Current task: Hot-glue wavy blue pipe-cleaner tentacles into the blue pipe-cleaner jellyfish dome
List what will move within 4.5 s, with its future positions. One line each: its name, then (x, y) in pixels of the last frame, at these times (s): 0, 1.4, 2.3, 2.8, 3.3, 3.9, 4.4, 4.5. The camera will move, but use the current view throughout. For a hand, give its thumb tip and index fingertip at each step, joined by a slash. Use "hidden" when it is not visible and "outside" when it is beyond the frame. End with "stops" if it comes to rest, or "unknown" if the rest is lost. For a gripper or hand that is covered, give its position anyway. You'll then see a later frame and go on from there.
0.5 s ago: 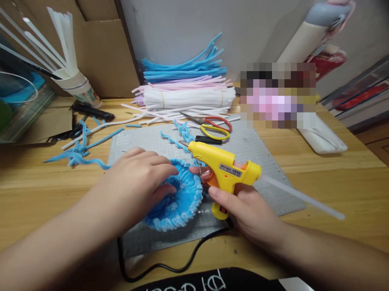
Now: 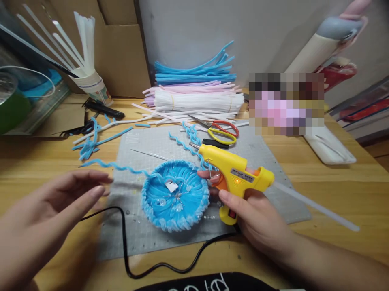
yellow hot glue gun: (234, 173) (220, 195) (223, 183) (224, 191) (243, 181) (206, 179) (208, 208) (206, 209)
blue pipe-cleaner jellyfish dome: (175, 196) (152, 201) (159, 196) (157, 197) (156, 194) (156, 195) (156, 201) (156, 201)
wavy blue pipe-cleaner tentacle: (125, 168) (135, 138) (153, 136) (78, 165) (115, 146) (149, 138) (168, 137) (178, 139)
left hand: (105, 183)/(107, 174) (152, 186)/(156, 169) (166, 182)/(171, 182) (151, 193)/(162, 195) (150, 192)/(158, 198) (151, 191)/(159, 199) (155, 198)/(158, 207) (155, 198)/(158, 209)
right hand: (217, 190)/(211, 182) (208, 213)/(198, 204) (208, 198)/(202, 188) (210, 208)/(200, 196) (230, 205)/(220, 191) (208, 201)/(203, 205) (202, 230)/(202, 230) (200, 231)/(199, 232)

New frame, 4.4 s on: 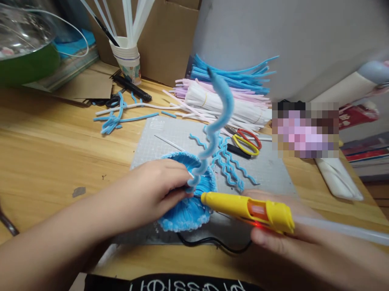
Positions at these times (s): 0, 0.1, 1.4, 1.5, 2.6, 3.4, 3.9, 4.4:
yellow hot glue gun: (250, 212) (251, 212) (247, 211) (249, 211) (242, 207) (263, 157) (269, 219) (282, 221)
wavy blue pipe-cleaner tentacle: (215, 131) (226, 136) (228, 137) (230, 136) (230, 145) (200, 137) (181, 138) (161, 139)
right hand: (246, 232)/(240, 232) (245, 233)/(239, 233) (241, 229)/(246, 231) (242, 227)/(250, 232) (238, 227)/(240, 229) (250, 173)/(247, 171) (272, 230)/(271, 242) (237, 222)/(226, 200)

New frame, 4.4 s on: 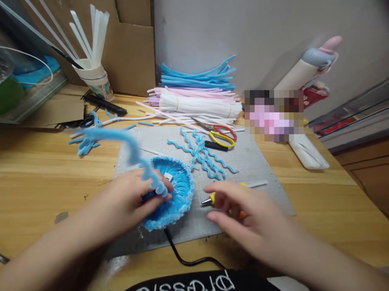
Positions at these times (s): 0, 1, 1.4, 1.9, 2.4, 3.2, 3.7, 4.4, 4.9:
wavy blue pipe-cleaner tentacle: (132, 152) (113, 218) (129, 230) (134, 238) (137, 241) (140, 242) (129, 227) (106, 201) (108, 217)
left hand: (166, 192)/(170, 197) (170, 197)/(174, 198) (168, 201)/(175, 197) (159, 207)/(176, 199) (156, 207)/(176, 202) (158, 207)/(176, 202) (164, 204)/(176, 189) (150, 196)/(150, 192) (163, 185)/(170, 186)
right hand: (211, 213)/(202, 195) (178, 221)/(186, 198) (178, 221)/(186, 198) (178, 222)/(186, 199) (178, 222)/(186, 200) (178, 221)/(186, 200) (178, 220)/(186, 199) (181, 220)/(186, 199) (190, 210)/(189, 202)

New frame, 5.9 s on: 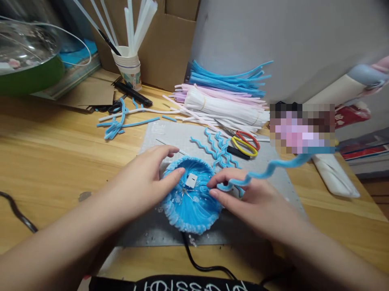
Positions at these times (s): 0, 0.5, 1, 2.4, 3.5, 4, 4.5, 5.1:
blue pipe-cleaner jellyfish dome: (192, 195) (193, 192) (200, 171) hidden hidden hidden hidden hidden
wavy blue pipe-cleaner tentacle: (267, 171) (273, 230) (245, 239) hidden hidden hidden (268, 126) hidden
left hand: (185, 167)/(178, 152) (179, 179)/(186, 155) (182, 167)/(187, 160) unknown
right hand: (214, 187)/(212, 192) (214, 202)/(209, 200) (223, 193)/(215, 188) unknown

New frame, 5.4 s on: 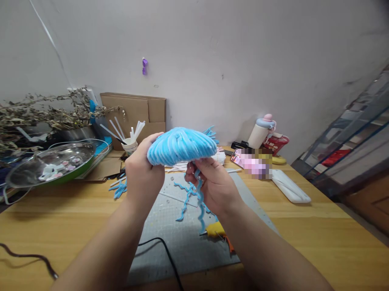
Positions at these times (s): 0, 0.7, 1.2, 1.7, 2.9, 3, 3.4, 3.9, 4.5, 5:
blue pipe-cleaner jellyfish dome: (182, 146) (172, 178) (172, 184) (172, 185) (174, 189) (174, 189) (173, 189) (173, 187) (156, 170) (180, 123)
wavy blue pipe-cleaner tentacle: (200, 198) (197, 215) (194, 226) (194, 229) (191, 235) (191, 235) (192, 235) (171, 229) (156, 218) (171, 171)
left hand: (157, 157)/(166, 135) (158, 187)/(165, 177) (158, 194)/(163, 181) (158, 195)/(161, 181) (164, 191)/(166, 181) (163, 191)/(166, 181) (162, 195)/(167, 182) (160, 184)/(163, 181) (142, 168)/(139, 154) (164, 124)/(155, 97)
right hand: (195, 155)/(192, 161) (181, 174)/(178, 183) (179, 178)/(178, 184) (179, 178)/(180, 182) (181, 183)/(181, 185) (181, 182)/(182, 185) (181, 181)/(182, 184) (184, 188)/(178, 191) (201, 182)/(194, 166) (220, 140)/(196, 99)

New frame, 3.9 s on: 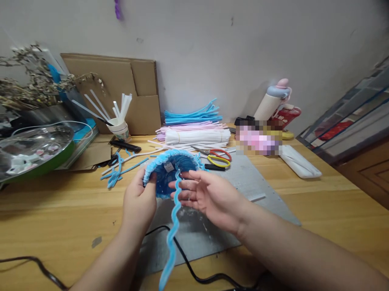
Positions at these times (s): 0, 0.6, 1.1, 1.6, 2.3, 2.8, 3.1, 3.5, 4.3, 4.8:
blue pipe-cleaner jellyfish dome: (173, 172) (144, 152) hidden (180, 46) (166, 65) (162, 73) (163, 69) (189, 76) (175, 176) (158, 182)
wavy blue pipe-cleaner tentacle: (175, 222) (152, 233) (173, 153) (179, 137) (188, 168) (173, 191) (174, 187) (181, 214) (198, 233) (175, 243)
left hand: (157, 171)/(160, 166) (118, 151)/(103, 124) (148, 52)/outside (181, 96)/(179, 93) (189, 113)/(186, 118) (186, 119)/(184, 120) (189, 117)/(186, 116) (202, 116)/(199, 96) (160, 169)/(159, 159) (136, 164)/(139, 160)
right hand: (187, 173)/(180, 177) (217, 166)/(204, 144) unknown

